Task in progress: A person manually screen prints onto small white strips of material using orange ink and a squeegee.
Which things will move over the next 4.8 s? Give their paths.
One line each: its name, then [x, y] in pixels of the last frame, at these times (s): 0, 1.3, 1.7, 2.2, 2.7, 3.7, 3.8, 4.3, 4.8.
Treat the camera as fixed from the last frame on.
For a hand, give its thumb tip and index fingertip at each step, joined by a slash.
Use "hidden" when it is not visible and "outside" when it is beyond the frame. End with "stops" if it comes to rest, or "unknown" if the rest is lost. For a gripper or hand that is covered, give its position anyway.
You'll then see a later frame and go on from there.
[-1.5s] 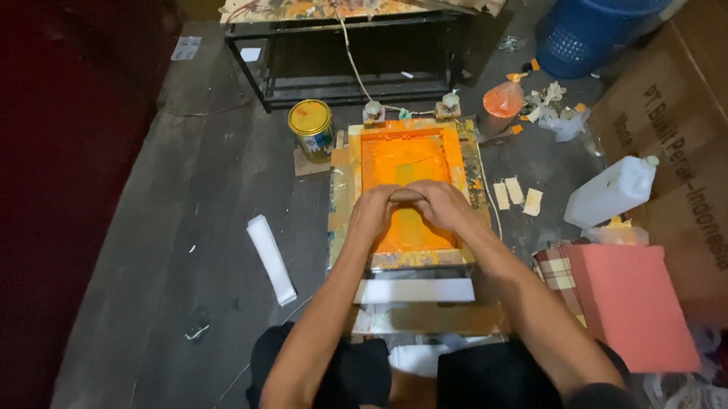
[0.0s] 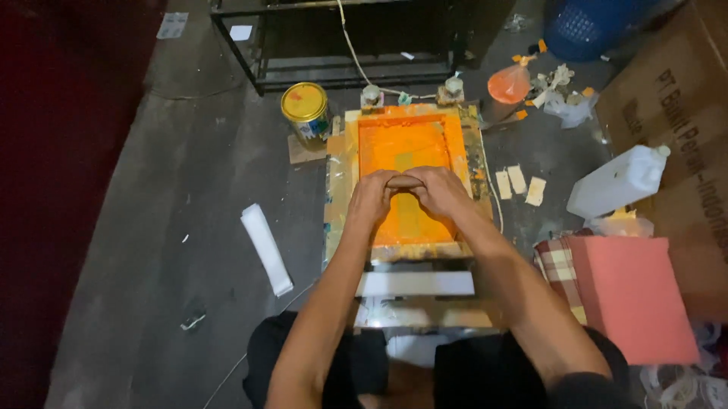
brown wooden squeegee: [404, 182] [402, 204] [406, 242] [399, 177] [402, 226] [400, 192] [402, 209] [406, 208] [401, 190]
left hand: [385, 188]/[402, 175] [383, 208]/[400, 196] [385, 244]/[404, 230] [380, 184]/[396, 172] [383, 229]/[399, 218] [384, 196]/[399, 191] [384, 210]/[400, 206] [387, 214]/[403, 203] [383, 195]/[397, 193]
right hand: [418, 186]/[401, 178] [415, 205]/[402, 205] [418, 241]/[408, 241] [412, 182]/[397, 177] [415, 226]/[404, 225] [417, 195]/[404, 195] [416, 210]/[406, 212] [424, 211]/[405, 207] [418, 195]/[403, 191]

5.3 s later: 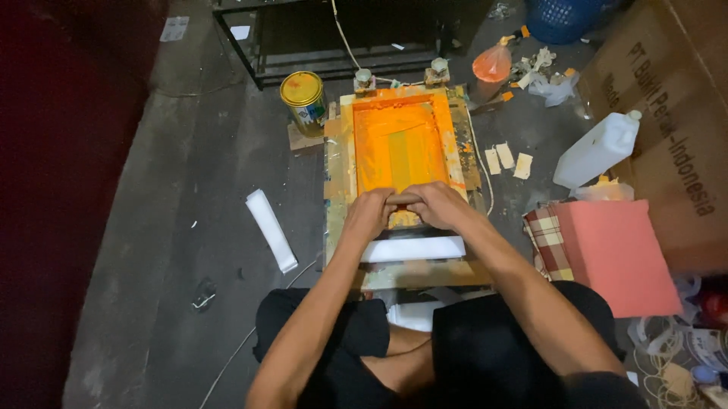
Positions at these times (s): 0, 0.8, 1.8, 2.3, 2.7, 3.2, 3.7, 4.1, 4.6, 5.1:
brown wooden squeegee: [403, 199] [446, 168] [467, 170] stops
wooden printing screen with orange ink: [402, 153] [402, 153] [402, 153] [402, 153] [402, 153] [402, 153] [404, 136] [401, 127] [402, 123] [400, 121]
left hand: [385, 206]/[396, 196] [389, 208]/[353, 174] [379, 195]/[349, 176] [379, 256]/[362, 230] [373, 257]/[379, 236] [360, 235]/[344, 216] [350, 202]/[340, 204] [321, 199]/[335, 201] [401, 219]/[398, 206] [406, 223]/[400, 203]
right hand: [415, 206]/[406, 203] [445, 176]/[463, 170] [459, 185]/[466, 176] [463, 230]/[469, 224] [456, 252]/[446, 226] [470, 224]/[476, 196] [472, 192]/[479, 175] [475, 176]/[483, 159] [477, 168]/[486, 149] [477, 159]/[485, 142]

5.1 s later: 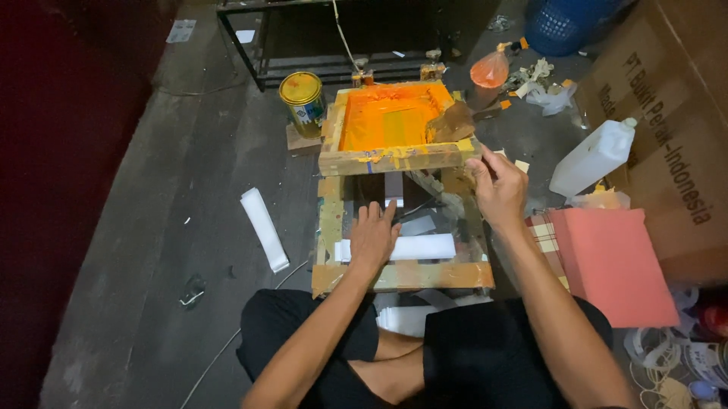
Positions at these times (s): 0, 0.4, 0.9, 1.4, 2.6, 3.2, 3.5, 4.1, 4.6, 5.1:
wooden printing screen with orange ink: [395, 124] [394, 124] [392, 128] [393, 151] [385, 145] stops
translucent white strip: [394, 189] [395, 199] [395, 201] [406, 225] [255, 213] [264, 215] [262, 215] [257, 221] stops
left hand: [398, 225]/[393, 205] [400, 229]/[392, 218] [389, 223]/[389, 222] [369, 203]/[379, 186] [248, 234]/[251, 234] [258, 224]/[252, 220] [266, 224]/[257, 224] [291, 205]/[295, 204] [372, 245]/[373, 229] [371, 239]/[375, 224]
right hand: [468, 160]/[476, 145] [469, 163]/[477, 147] [464, 168]/[473, 152] [453, 221]/[463, 206] [267, 215]/[265, 213] [279, 230]/[284, 226] [281, 231]/[284, 229] [313, 206]/[306, 202] [409, 237]/[402, 225] [410, 240]/[405, 227]

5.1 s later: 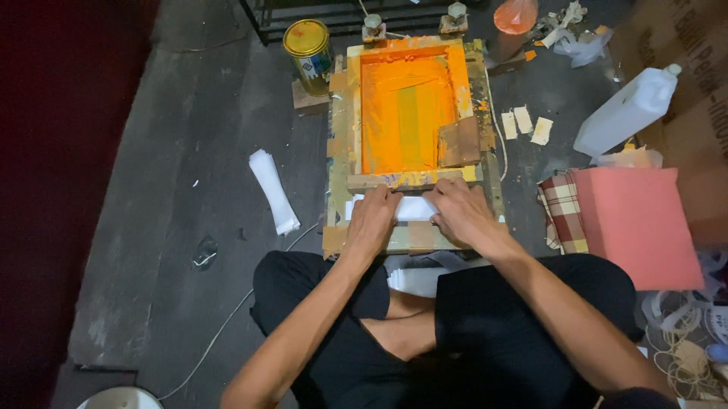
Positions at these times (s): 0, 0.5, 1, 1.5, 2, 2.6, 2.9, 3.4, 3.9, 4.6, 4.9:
wooden printing screen with orange ink: [409, 112] [409, 112] [409, 112] [409, 112] [409, 112] [409, 112] [411, 115] [416, 102] [420, 82] stops
translucent white strip: [409, 208] [412, 217] [409, 183] [453, 139] [458, 121] [454, 142] [454, 146] [473, 201] [425, 173] [418, 156] [415, 155]
left hand: [395, 215]/[399, 199] [391, 206]/[397, 215] [368, 190]/[374, 186] [404, 192]/[408, 186] [415, 188]/[421, 180] [419, 225]/[425, 208] [402, 202]/[400, 189] [400, 166]/[380, 164] [396, 126]/[375, 120] [395, 108]/[371, 107] [393, 107]/[372, 105]
right hand: [436, 217]/[431, 202] [429, 230]/[426, 210] [463, 173]/[460, 167] [460, 139]/[460, 136] [446, 152]/[449, 142] [454, 161]/[456, 144] [459, 158]/[460, 139] [486, 192]/[476, 188] [436, 178]/[430, 165] [413, 212]/[419, 192] [414, 212]/[419, 192]

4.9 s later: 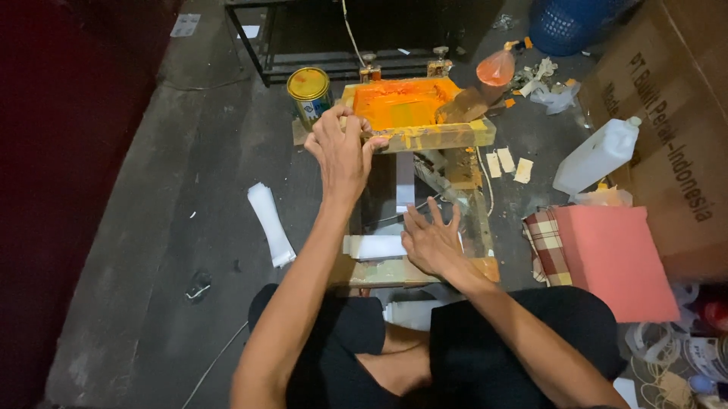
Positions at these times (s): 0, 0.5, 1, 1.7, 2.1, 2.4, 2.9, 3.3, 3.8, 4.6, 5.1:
brown wooden squeegee: [463, 107] [463, 107] [463, 107] [463, 107] [463, 107] [463, 107] [414, 156] [396, 118] [398, 141] [400, 144] [398, 124]
wooden printing screen with orange ink: [407, 112] [410, 105] [409, 105] [410, 136] [408, 146] [403, 139] stops
translucent white strip: [405, 182] [407, 175] [406, 175] [410, 199] hidden hidden hidden hidden hidden hidden hidden
left hand: [385, 135]/[366, 133] [387, 131]/[366, 126] [384, 130]/[365, 126] [389, 182]/[381, 175] [389, 210]/[384, 209] [390, 215]/[385, 213] [395, 169]/[393, 138] [378, 145]/[391, 134] [378, 160]/[396, 149] [383, 159]/[399, 150] [381, 146]/[395, 137]
right hand: [404, 234]/[409, 217] [413, 224]/[411, 208] [413, 223]/[410, 206] [428, 239]/[452, 259] [428, 230]/[448, 249] [441, 204]/[452, 218] [425, 172]/[425, 165] [413, 136]/[411, 138] [417, 157]/[416, 159] [418, 161]/[418, 163] [414, 141]/[409, 143]

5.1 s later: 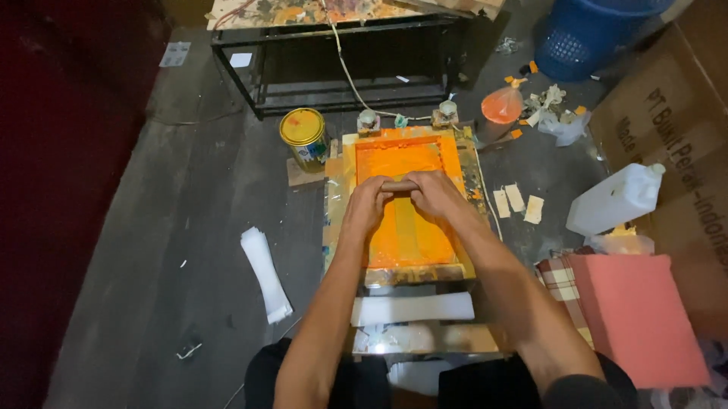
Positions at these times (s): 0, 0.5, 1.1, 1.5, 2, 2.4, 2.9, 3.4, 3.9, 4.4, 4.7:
brown wooden squeegee: [398, 186] [406, 273] [405, 293] [399, 285] [395, 194] [397, 220] [407, 266] [404, 202] [412, 244] [411, 227] [399, 189]
left hand: [380, 194]/[394, 185] [384, 246]/[399, 231] [386, 259]/[402, 246] [385, 260]/[401, 248] [380, 198]/[394, 187] [381, 215]/[396, 206] [384, 251]/[401, 240] [381, 207]/[397, 197] [387, 239]/[399, 228] [384, 225]/[400, 218] [381, 198]/[394, 194]
right hand: [415, 190]/[410, 192] [423, 244]/[419, 243] [424, 261]/[413, 257] [425, 254]/[411, 251] [416, 195]/[403, 191] [417, 214]/[407, 211] [426, 246]/[424, 250] [417, 203]/[405, 203] [425, 236]/[419, 235] [424, 222]/[415, 221] [415, 198]/[410, 198]

